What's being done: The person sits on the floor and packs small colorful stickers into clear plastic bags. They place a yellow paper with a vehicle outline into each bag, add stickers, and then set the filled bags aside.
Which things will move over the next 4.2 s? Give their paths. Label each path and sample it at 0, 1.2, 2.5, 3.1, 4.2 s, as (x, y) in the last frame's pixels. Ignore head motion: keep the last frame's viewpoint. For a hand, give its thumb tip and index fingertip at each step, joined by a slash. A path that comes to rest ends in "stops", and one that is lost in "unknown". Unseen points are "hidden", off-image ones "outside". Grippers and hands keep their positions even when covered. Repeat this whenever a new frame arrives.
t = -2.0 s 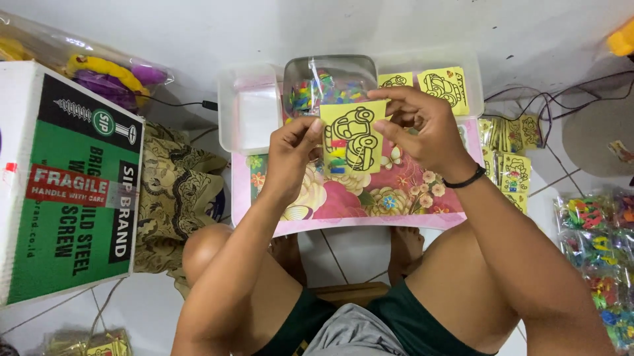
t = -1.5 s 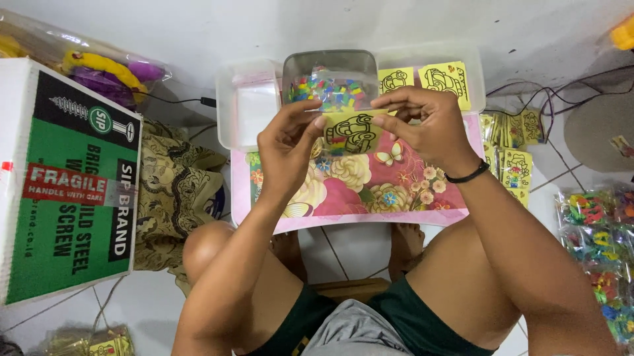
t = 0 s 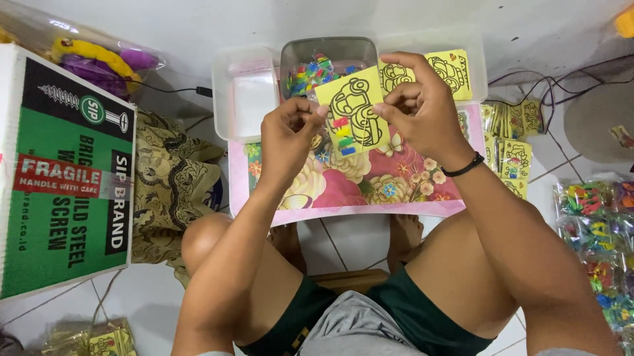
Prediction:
filled clear packet with yellow car card: (354, 111) (593, 145) (527, 201) hidden hidden
left hand: (325, 111)/(322, 119) (358, 117)/(356, 112) (357, 131)/(362, 130) (357, 142)/(359, 131) (324, 165)/(320, 164)
right hand: (379, 112)/(384, 60) (612, 163)/(629, 140) (519, 199)/(528, 198) (624, 136)/outside (262, 115)/(260, 103)

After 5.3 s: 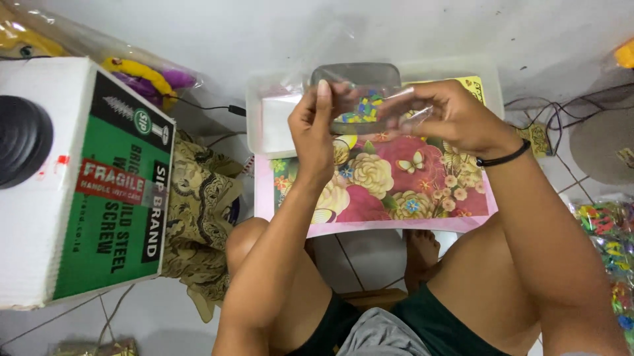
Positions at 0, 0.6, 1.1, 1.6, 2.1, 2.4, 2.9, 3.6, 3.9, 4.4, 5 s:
clear plastic bag: (367, 105) (394, 120) (393, 129) (391, 133) (413, 134) (392, 128) (380, 124) (379, 124) stops
yellow card with car outline: (470, 90) (470, 90) (470, 90) (470, 90) (470, 90) (470, 90) (453, 99) (475, 79) (462, 56) (449, 67) (436, 74)
left hand: (319, 87)/(342, 89) (386, 135)/(382, 148) (377, 131)/(381, 129) (381, 135)/(369, 124) (385, 144)/(386, 119) (373, 139)/(368, 142) (356, 134)/(351, 133) (352, 134)/(347, 135) (353, 136)/(349, 137) stops
right hand: (401, 129)/(386, 111) (410, 122)/(404, 117) (409, 117)/(401, 108) (397, 128)/(393, 123) (401, 134)/(400, 142) (430, 107)/(418, 110) (450, 119)/(440, 109) (492, 95)/(482, 91) (490, 75)/(493, 39) (451, 93)/(482, 47) (473, 99)/(455, 81)

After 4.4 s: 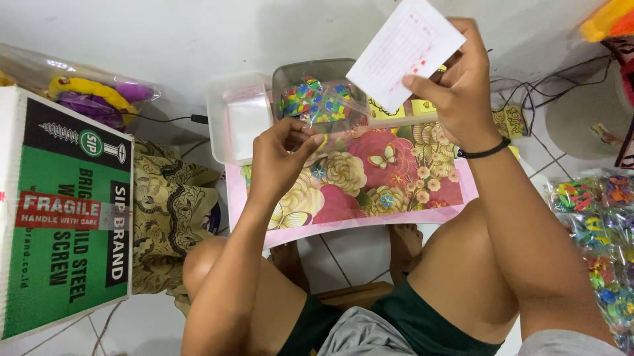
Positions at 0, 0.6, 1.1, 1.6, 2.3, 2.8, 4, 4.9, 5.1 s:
clear plastic bag: (337, 119) (336, 123) (336, 127) (332, 147) (354, 137) (354, 124) (345, 101) (340, 110) (336, 112)
yellow card with car outline: (405, 54) (393, 62) (399, 64) (376, 95) (364, 124) (362, 111) (365, 90) (346, 112) (338, 114)
left hand: (320, 139)/(313, 137) (319, 138)/(314, 137) (319, 140)/(314, 139) (324, 140)/(321, 144) (331, 148)/(331, 144) (298, 122)/(296, 107) (314, 136)/(308, 114) (312, 138)/(303, 120) (311, 133)/(297, 114)
right hand: (410, 83)/(435, 31) (435, 86)/(413, 69) (418, 73)/(427, 60) (400, 97)/(406, 85) (372, 123)/(366, 102) (397, 133)/(372, 126) (393, 93)/(400, 73) (387, 105)/(386, 80) (387, 103)/(379, 89)

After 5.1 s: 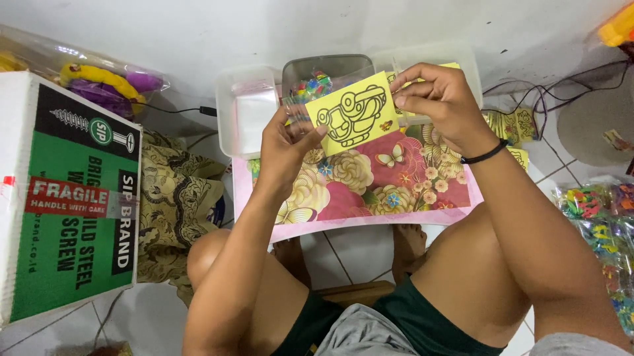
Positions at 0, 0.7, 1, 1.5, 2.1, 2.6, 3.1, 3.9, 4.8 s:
clear plastic bag: (349, 111) (352, 103) (352, 111) (334, 106) (296, 88) (297, 91) (299, 94) (301, 98) (302, 99)
yellow card with car outline: (352, 113) (355, 104) (341, 116) (321, 111) (280, 97) (281, 99) (284, 102) (286, 106) (287, 107)
left hand: (323, 131)/(310, 111) (332, 136)/(320, 113) (337, 133)/(324, 111) (315, 126)/(302, 107) (277, 114)/(260, 102) (278, 115)/(263, 99) (280, 117)/(265, 101) (284, 121)/(270, 104) (283, 123)/(272, 107)
right hand: (400, 104)/(393, 89) (394, 104)/(394, 86) (388, 109)/(385, 96) (383, 95)/(383, 97) (357, 126)/(351, 119) (341, 132)/(338, 131) (334, 125)/(338, 121) (340, 128)/(329, 113) (334, 123)/(328, 113)

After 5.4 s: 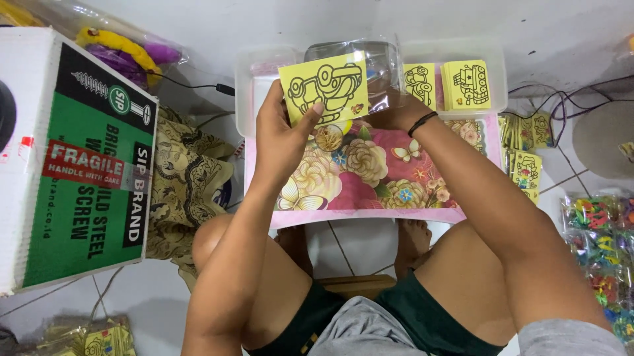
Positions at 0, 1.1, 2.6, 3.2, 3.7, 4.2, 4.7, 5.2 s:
clear plastic bag: (342, 82) (349, 86) (377, 114) (377, 118) (334, 91) (335, 98) stops
yellow card with car outline: (324, 89) (331, 90) (363, 118) (364, 122) (319, 96) (323, 103) stops
small strip of colorful stickers: hidden (425, 66) (357, 108) (349, 109) (302, 85) (306, 90) stops
left hand: (318, 105)/(308, 87) (327, 106)/(316, 92) (346, 114)/(347, 101) (338, 111)/(346, 102) (289, 89)/(297, 78) (292, 94)/(300, 81) stops
right hand: (356, 113)/(353, 103) (436, 72)/(431, 42) (374, 104)/(380, 111) (370, 106)/(379, 112) (378, 85)/(375, 102) (363, 146)/(346, 144) (346, 133)/(327, 120) (346, 127)/(340, 108)

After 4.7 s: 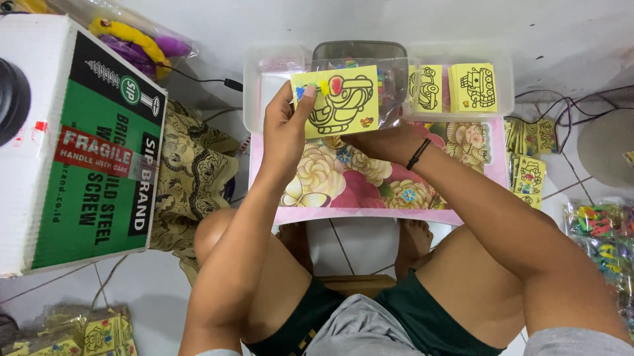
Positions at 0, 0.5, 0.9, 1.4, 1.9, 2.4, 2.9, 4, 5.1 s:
clear plastic bag: (350, 97) (352, 97) (345, 85) (354, 91) (381, 108) (383, 109) (379, 105) (375, 102) (399, 111)
yellow card with car outline: (336, 101) (336, 101) (328, 93) (338, 98) (362, 112) (363, 113) (359, 109) (358, 107) (398, 117)
small strip of colorful stickers: (320, 89) (321, 89) (311, 82) (320, 87) (346, 99) (348, 100) (342, 98) (340, 97) (386, 134)
thin wooden stick: hidden hidden hidden (403, 80) (381, 92) (372, 93) hidden hidden hidden
left hand: (309, 92)/(317, 77) (307, 92)/(316, 82) (300, 86)/(311, 80) (307, 90)/(320, 86) (335, 101)/(346, 99) (345, 107)/(346, 99) (342, 105)/(343, 96) (345, 108)/(344, 98) (357, 106)/(345, 91)
right hand: (355, 132)/(336, 118) (355, 125)/(351, 107) (399, 84)/(400, 83) (430, 77)/(431, 73) (391, 109)/(390, 102) (390, 109)/(387, 99) (397, 101)/(394, 102) (457, 68)/(422, 82) (422, 94)/(424, 100)

